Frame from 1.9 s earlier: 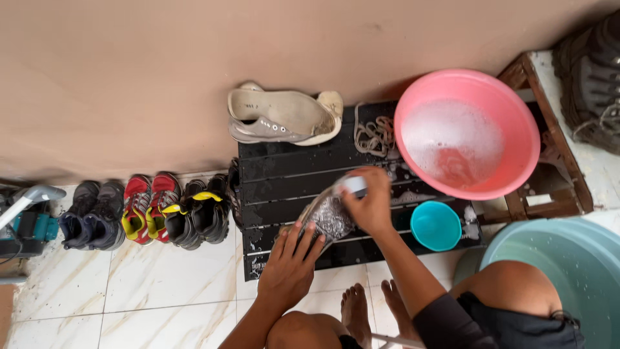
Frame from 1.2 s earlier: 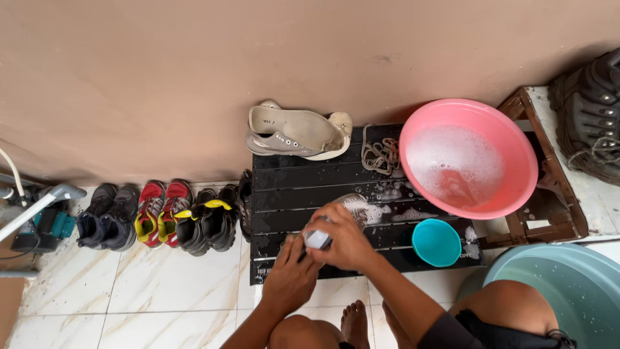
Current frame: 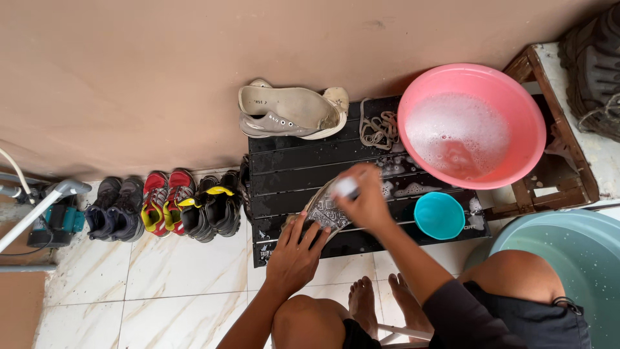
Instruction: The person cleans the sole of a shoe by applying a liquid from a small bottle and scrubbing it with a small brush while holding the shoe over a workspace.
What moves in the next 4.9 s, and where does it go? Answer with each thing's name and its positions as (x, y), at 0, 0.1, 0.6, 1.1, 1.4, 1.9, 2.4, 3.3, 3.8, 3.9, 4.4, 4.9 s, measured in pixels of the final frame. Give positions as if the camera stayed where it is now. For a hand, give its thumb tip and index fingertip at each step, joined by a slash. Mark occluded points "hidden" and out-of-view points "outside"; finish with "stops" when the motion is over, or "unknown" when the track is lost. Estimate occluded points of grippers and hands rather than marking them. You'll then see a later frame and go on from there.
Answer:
small white scrub brush: (346, 188) (363, 172) (364, 168) (368, 167) (373, 166) (367, 164) (363, 168) (336, 178) (318, 199) (352, 165) (357, 172) (355, 197)
right hand: (335, 194)/(339, 180) (354, 172)/(363, 163) (356, 168)/(364, 159) (359, 168)/(364, 156) (364, 168)/(375, 157) (357, 168)/(366, 158) (353, 174)/(359, 162) (327, 185)/(330, 171) (313, 207)/(314, 192) (341, 167)/(352, 156) (345, 176)/(356, 164) (343, 201)/(352, 189)

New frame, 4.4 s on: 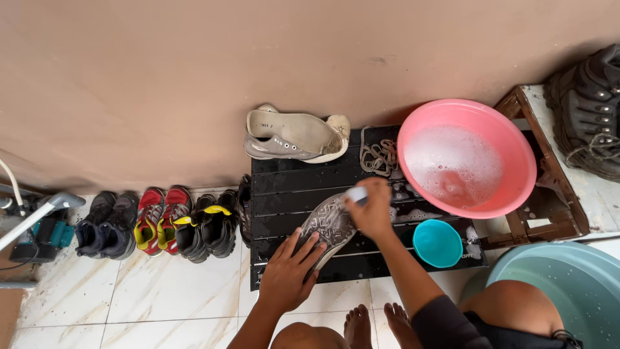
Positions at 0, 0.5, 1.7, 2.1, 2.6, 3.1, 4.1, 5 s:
grey sneaker with patterned brown sole: (323, 231) (323, 230) (319, 234) (324, 226) (321, 226) (324, 228) (323, 228) (346, 220)
small white scrub brush: (356, 195) (354, 219) (333, 218) (360, 183) (353, 208) (357, 218) (329, 241) (449, 173)
left hand: (317, 269)/(324, 245) (316, 267)/(321, 241) (316, 267)/(319, 240) (315, 265)/(320, 239) (314, 266)/(317, 238) (316, 264)/(312, 231) (317, 264)/(306, 226) (347, 279)/(330, 224)
right hand: (344, 198)/(355, 187) (342, 223)/(351, 211) (324, 228)/(328, 215) (350, 184)/(365, 177) (339, 210)/(349, 204) (349, 221)/(362, 210) (320, 252)/(323, 238) (440, 178)/(453, 166)

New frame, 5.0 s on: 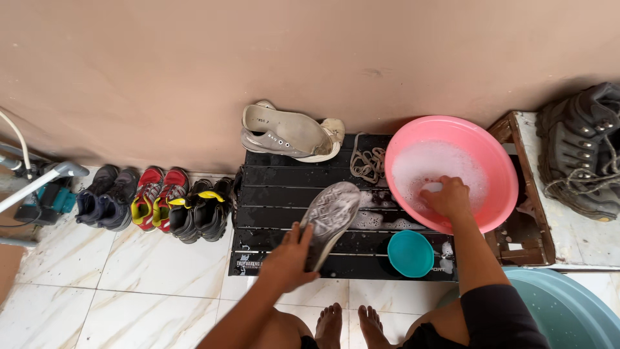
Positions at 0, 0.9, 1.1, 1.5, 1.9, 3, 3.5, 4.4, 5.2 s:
grey sneaker with patterned brown sole: (325, 223) (333, 215) (333, 214) (333, 217) (332, 220) (334, 215) (335, 213) (334, 216) (332, 220)
small white scrub brush: (432, 188) (331, 227) (326, 233) (336, 208) (330, 209) (343, 213) (330, 221) (352, 195) (345, 226)
left hand: (318, 279)/(310, 225) (337, 272)/(305, 233) (339, 273)/(308, 235) (339, 269)/(307, 234) (337, 270)/(306, 234) (339, 268)/(307, 233) (337, 265)/(306, 233) (333, 267)/(310, 221) (323, 277)/(318, 219)
right hand: (423, 192)/(437, 182) (325, 237)/(328, 223) (321, 245)/(324, 231) (333, 216)/(338, 204) (325, 210)/(329, 204) (336, 222)/(342, 207) (327, 227)/(329, 214) (346, 203)/(355, 191) (334, 241)/(340, 230)

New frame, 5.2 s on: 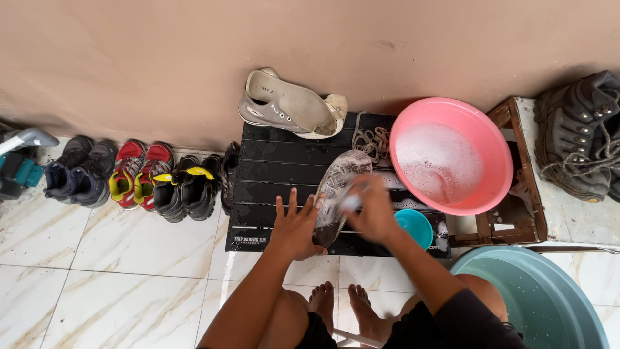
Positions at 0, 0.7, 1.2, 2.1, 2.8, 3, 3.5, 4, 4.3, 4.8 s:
grey sneaker with patterned brown sole: (336, 197) (336, 192) (338, 192) (332, 187) (330, 190) (336, 207) (337, 208) (335, 209) stops
small white scrub brush: (350, 203) (356, 187) (358, 189) (353, 190) (328, 212) (341, 189) (339, 190) (341, 189) (334, 191) (332, 198)
left hand: (325, 253)/(322, 195) (330, 247)/(320, 192) (331, 248)/(321, 192) (314, 232)/(309, 186) (308, 233)/(298, 196) (302, 235)/(304, 198) (308, 235)/(305, 196) (306, 236)/(303, 195) stops
right hand: (338, 218)/(344, 207) (347, 190)/(357, 183) (348, 196)/(357, 185) (345, 196)/(352, 186) (319, 224)/(318, 206) (333, 198)/(335, 177) (329, 197)/(339, 185) (331, 194)/(343, 186) (324, 201)/(334, 187) (323, 205)/(330, 195)

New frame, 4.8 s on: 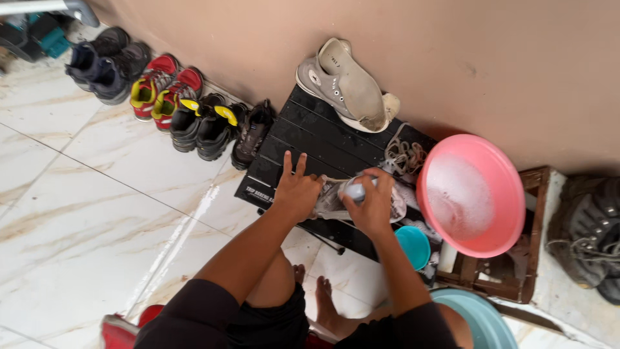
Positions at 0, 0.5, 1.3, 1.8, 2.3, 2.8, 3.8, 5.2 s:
small white scrub brush: (355, 190) (351, 188) (358, 177) (362, 189) (343, 195) (333, 206) (329, 209) (370, 201)
right hand: (344, 193)/(355, 187) (340, 194)/(350, 182) (349, 184)/(359, 173) (352, 195)/(362, 186) (333, 203)/(343, 193) (321, 217)/(329, 202) (314, 217)/(324, 205) (356, 205)/(370, 197)

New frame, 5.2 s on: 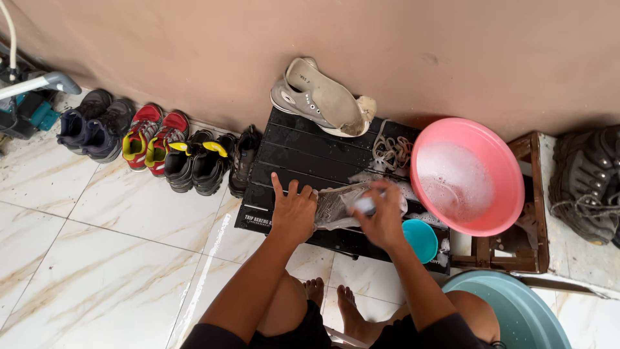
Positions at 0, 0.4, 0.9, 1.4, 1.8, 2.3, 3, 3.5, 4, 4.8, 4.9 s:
small white scrub brush: (364, 205) (343, 224) (357, 225) (333, 209) (353, 184) (344, 192) (325, 220) (342, 226) (422, 184) (434, 182) (427, 186)
left hand: (310, 220)/(312, 196) (310, 227)/(312, 196) (310, 228)/(312, 196) (309, 229)/(312, 196) (310, 226)/(312, 194) (310, 227)/(311, 195) (308, 229)/(311, 196) (311, 226)/(313, 195) (310, 227)/(310, 194) (348, 222)/(358, 183) (347, 219)/(346, 174)
right hand: (352, 211)/(363, 201) (331, 233)/(340, 218) (346, 231)/(354, 220) (345, 195)/(356, 183) (344, 190)/(352, 181) (337, 196)/(346, 186) (315, 234)/(323, 224) (330, 233)/(339, 222) (408, 189)/(426, 181) (421, 186)/(436, 177) (412, 191)/(427, 184)

